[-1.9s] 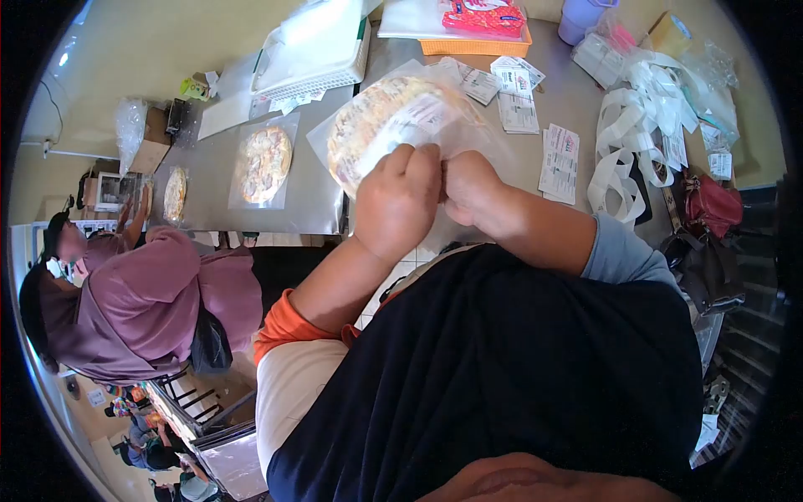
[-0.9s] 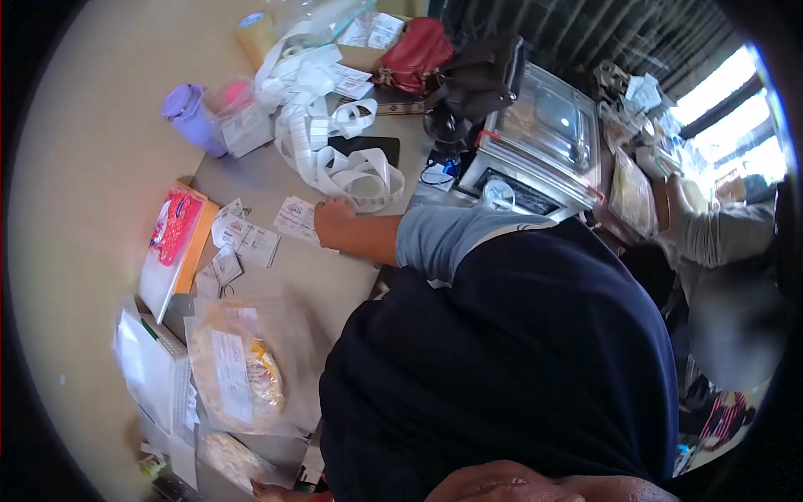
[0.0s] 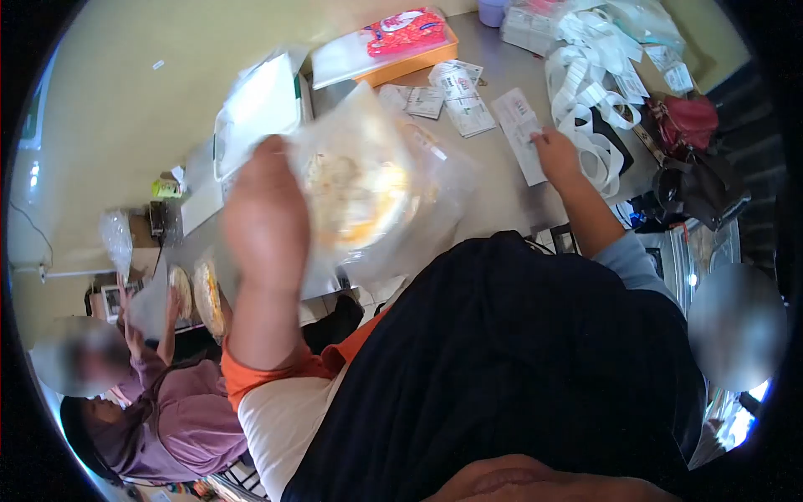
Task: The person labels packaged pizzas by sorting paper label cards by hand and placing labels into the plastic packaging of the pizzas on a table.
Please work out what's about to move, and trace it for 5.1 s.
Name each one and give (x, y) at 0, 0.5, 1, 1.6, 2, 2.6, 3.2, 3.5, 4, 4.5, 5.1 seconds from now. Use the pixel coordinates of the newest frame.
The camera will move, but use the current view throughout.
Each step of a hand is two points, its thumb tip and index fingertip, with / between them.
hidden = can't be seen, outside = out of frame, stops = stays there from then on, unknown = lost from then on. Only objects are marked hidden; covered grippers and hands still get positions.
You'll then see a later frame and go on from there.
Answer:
pizza in clear plastic bag: (351, 195) (345, 179) (328, 206) (367, 180) (364, 177) (383, 168) stops
pizza in clear plastic bag: (208, 297) (208, 297) (208, 297) (208, 297) (208, 297) (208, 297) (208, 297) (209, 288) (271, 227) (266, 273) (267, 214)
printed paper label card: (522, 134) (442, 267) (318, 185) (355, 156) (358, 148) stops
printed paper label card: hidden (518, 153) (518, 153) hidden hidden hidden hidden hidden (534, 142) stops
left hand: (276, 162)/(279, 143) (365, 213)/(356, 191) (394, 231)/(387, 210) (292, 240)/(318, 235) (344, 220)/(348, 226) (303, 256)/(317, 252) (292, 251)/(285, 255) (298, 273)/(276, 257) (260, 252)/(257, 245) (216, 259)/(212, 249) (122, 194)/(127, 170)
right hand: (536, 138)/(542, 134) (446, 248)/(450, 254) (394, 251)/(396, 257) (411, 100)/(412, 123) (382, 99)/(371, 113) (462, 107)/(463, 112) (520, 165)/(530, 142) (524, 163)/(545, 142) (528, 162)/(553, 141) (537, 162)/(559, 143) (546, 144)/(551, 142)

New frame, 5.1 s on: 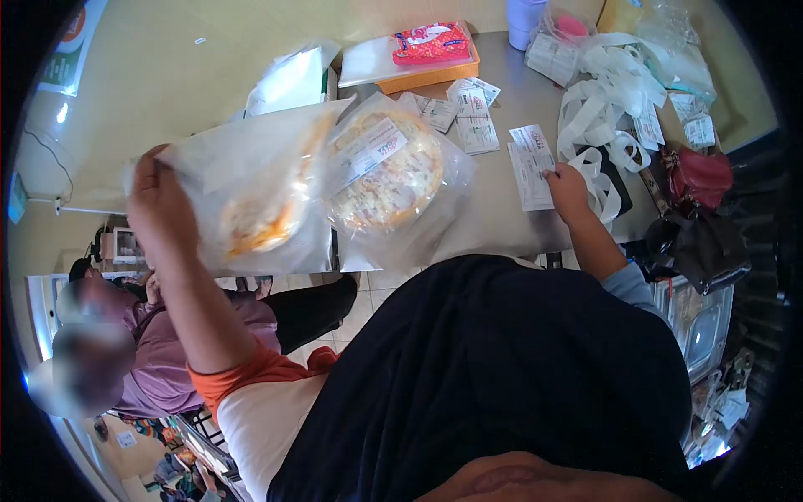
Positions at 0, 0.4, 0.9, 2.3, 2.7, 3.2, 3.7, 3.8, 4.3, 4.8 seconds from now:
pizza in clear plastic bag: (266, 201) (372, 169) (368, 158) (371, 173) (348, 193) (339, 199) (330, 204) (325, 205) (335, 195) (355, 191)
printed paper label card: (533, 171) (486, 203) (383, 222) (397, 174) (376, 191) (376, 183) (372, 188) (365, 190) (359, 198) (353, 204)
left hand: (159, 166)/(165, 147) (314, 187)/(313, 169) (329, 217)/(322, 195) (358, 237)/(365, 251) (322, 222)/(332, 220) (299, 222)/(326, 224) (300, 224)/(330, 201) (294, 223)/(324, 198) (283, 219)/(318, 198) unknown
right hand: (543, 174)/(549, 173) (513, 197)/(504, 206) (388, 203)/(380, 219) (427, 98)/(422, 110) (393, 123)/(388, 136) (390, 130)/(382, 143) (386, 122)/(372, 140) (380, 122)/(367, 142) (383, 135)/(372, 154) (388, 141)/(391, 159)

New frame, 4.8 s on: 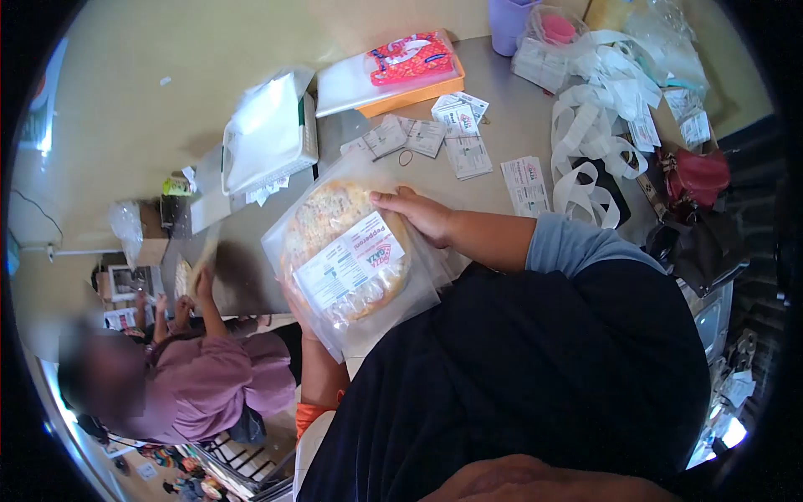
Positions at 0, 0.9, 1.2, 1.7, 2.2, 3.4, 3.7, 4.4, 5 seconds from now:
pizza in clear plastic bag: hidden (454, 188) (454, 188) (454, 188) (454, 188) (367, 245) (363, 248) (388, 226) (397, 231)
pizza in clear plastic bag: (348, 251) (386, 208) (386, 208) (380, 243) (361, 255) hidden hidden hidden hidden
pizza in clear plastic bag: (201, 261) (201, 261) (201, 261) (201, 261) (201, 261) (201, 261) (201, 261) (289, 229) (275, 254)
printed paper label card: hidden hidden hidden (445, 183) (445, 183) (361, 252) (358, 253) (378, 235) (388, 240)
printed paper label card: (348, 261) hidden hidden (374, 253) (367, 259) hidden hidden hidden hidden
right hand: (376, 194)/(381, 202) (563, 56)/(538, 69) (559, 68)/(541, 79) (527, 231)/(521, 228) (514, 225)/(526, 208) (404, 241)/(417, 219) (409, 232)/(417, 206) (447, 231)/(453, 234) (525, 222)/(542, 205)

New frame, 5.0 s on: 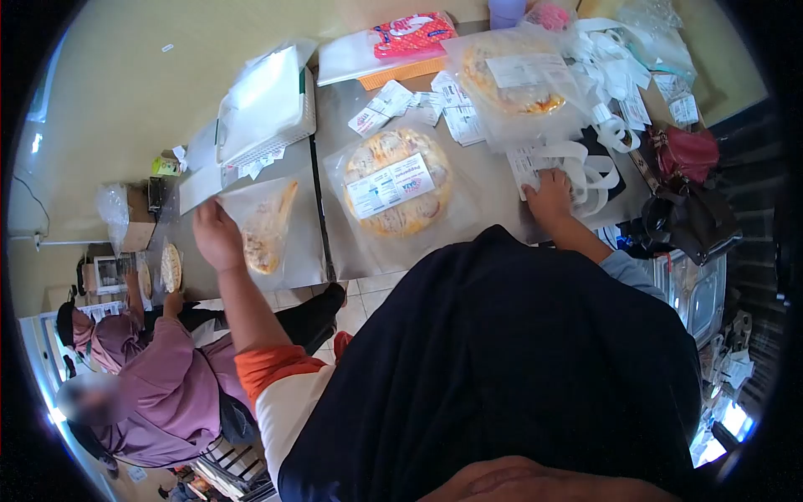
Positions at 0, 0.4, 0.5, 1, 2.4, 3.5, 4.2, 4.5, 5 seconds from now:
pizza in clear plastic bag: (266, 230) (338, 190) (371, 181) (388, 177) (385, 179) (374, 184) (366, 182) (372, 181) (392, 177)
pizza in clear plastic bag: hidden hidden hidden (192, 271) (192, 271) (192, 271) (192, 271) (192, 271) (266, 210)
printed paper label card: (527, 168) (527, 168) (527, 168) (527, 168) (563, 210) (452, 207) (394, 219) (371, 183) (392, 178)
curled white sticker strip: (585, 176) (585, 176) (585, 176) (601, 167) (580, 159) stops
left hand: (218, 207)/(218, 202) (260, 185)/(262, 172) (322, 193)/(326, 178) (390, 225)/(380, 204) (391, 240)/(377, 218) (383, 247)/(367, 232) (358, 243)/(353, 237) (371, 254)/(364, 242) (261, 249)/(255, 239)
right hand: (525, 188)/(541, 172) (527, 183)/(552, 165) (527, 182)/(552, 164) (567, 180)/(573, 168) (568, 242)/(574, 220) (461, 215)/(463, 222) (409, 209)/(407, 215) (391, 214)/(385, 211) (522, 195)/(531, 180)

